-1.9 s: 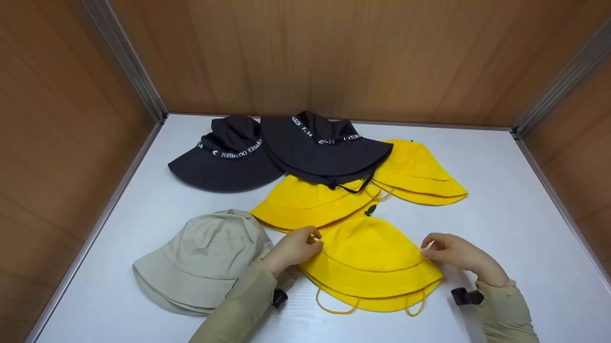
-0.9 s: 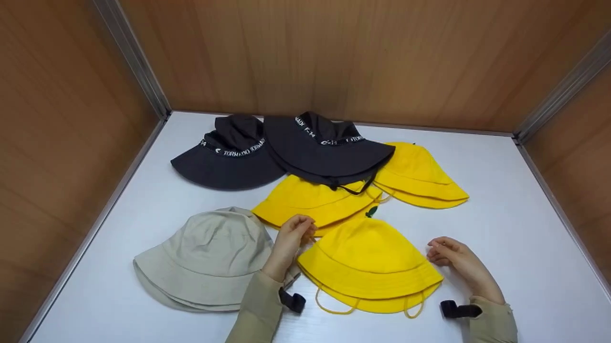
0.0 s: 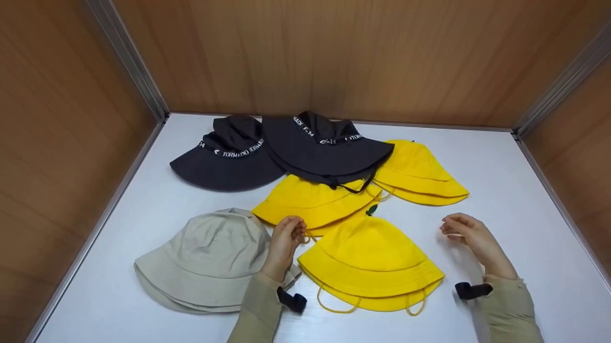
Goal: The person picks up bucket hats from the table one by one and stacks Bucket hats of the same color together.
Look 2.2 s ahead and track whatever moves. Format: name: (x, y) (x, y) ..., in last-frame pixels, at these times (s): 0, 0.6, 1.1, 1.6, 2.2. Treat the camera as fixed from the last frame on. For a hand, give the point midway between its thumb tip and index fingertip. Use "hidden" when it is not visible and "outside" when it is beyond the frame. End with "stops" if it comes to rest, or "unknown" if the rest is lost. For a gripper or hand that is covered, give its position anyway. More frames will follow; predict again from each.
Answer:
right hand: (440, 218) (477, 192) (462, 191) unknown

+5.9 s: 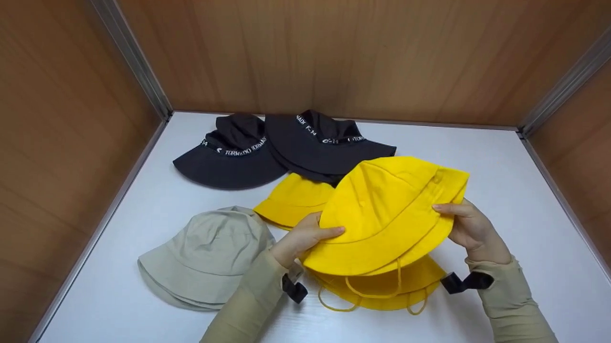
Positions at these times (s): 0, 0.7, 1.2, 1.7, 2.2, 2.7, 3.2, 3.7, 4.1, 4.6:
yellow bucket hat: (387, 215) (362, 221) (362, 233) (364, 233) (369, 245) (374, 250) (372, 250) (376, 257) stops
left hand: (341, 224) (338, 222) (345, 230) (339, 226) (330, 230) (331, 224) (324, 226) (327, 231) (326, 235) (324, 237)

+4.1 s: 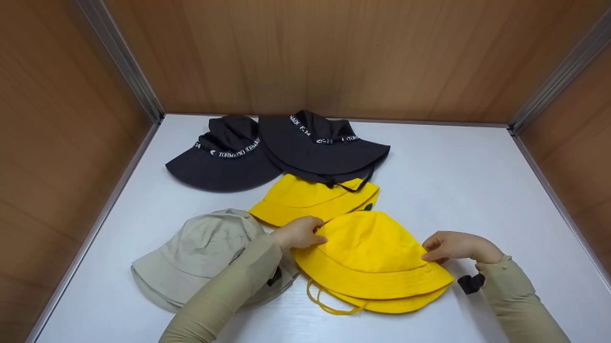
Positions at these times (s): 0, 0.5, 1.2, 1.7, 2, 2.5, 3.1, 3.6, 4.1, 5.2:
left hand: (322, 235) (320, 238) (323, 225) (298, 214) (290, 216) (279, 218) (279, 213) (275, 180) (264, 187) (258, 179)
right hand: (423, 261) (422, 259) (437, 230) (458, 226) (463, 226) (461, 226) stops

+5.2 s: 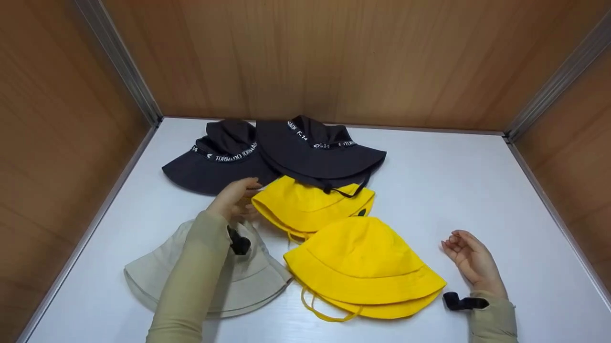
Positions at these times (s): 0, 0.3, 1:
left hand: (254, 183) (252, 182) (284, 216)

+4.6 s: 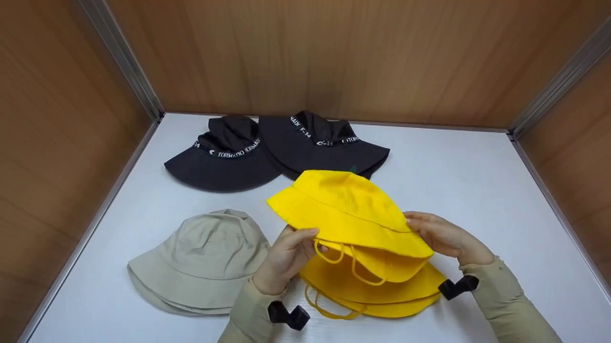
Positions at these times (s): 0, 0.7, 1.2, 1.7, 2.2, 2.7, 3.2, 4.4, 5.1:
yellow bucket hat: (350, 219) (369, 220) (376, 216) (381, 228) (375, 239) (372, 253) (369, 253) stops
left hand: (316, 223) (313, 216) (297, 197) (312, 222) (306, 230) (305, 242) (306, 243) (303, 245) (305, 239)
right hand: (396, 220) (407, 224) (422, 225) (427, 230) (417, 239) (408, 250) (403, 250) (407, 257) (421, 249)

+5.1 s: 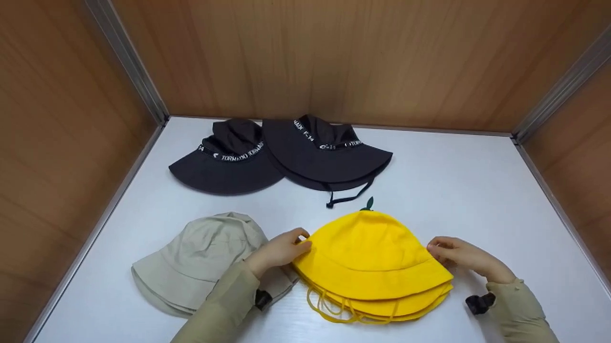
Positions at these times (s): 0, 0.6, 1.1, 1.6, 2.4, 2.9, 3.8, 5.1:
black bucket hat with white lettering: (324, 152) (324, 152) (324, 152) (324, 152) (324, 152) (324, 152) (323, 151) (337, 141)
left hand: (308, 242) (296, 225) (286, 223) stops
right hand: (424, 253) (452, 240) (453, 238) (434, 179) (380, 170) (371, 170) (371, 167) (382, 139)

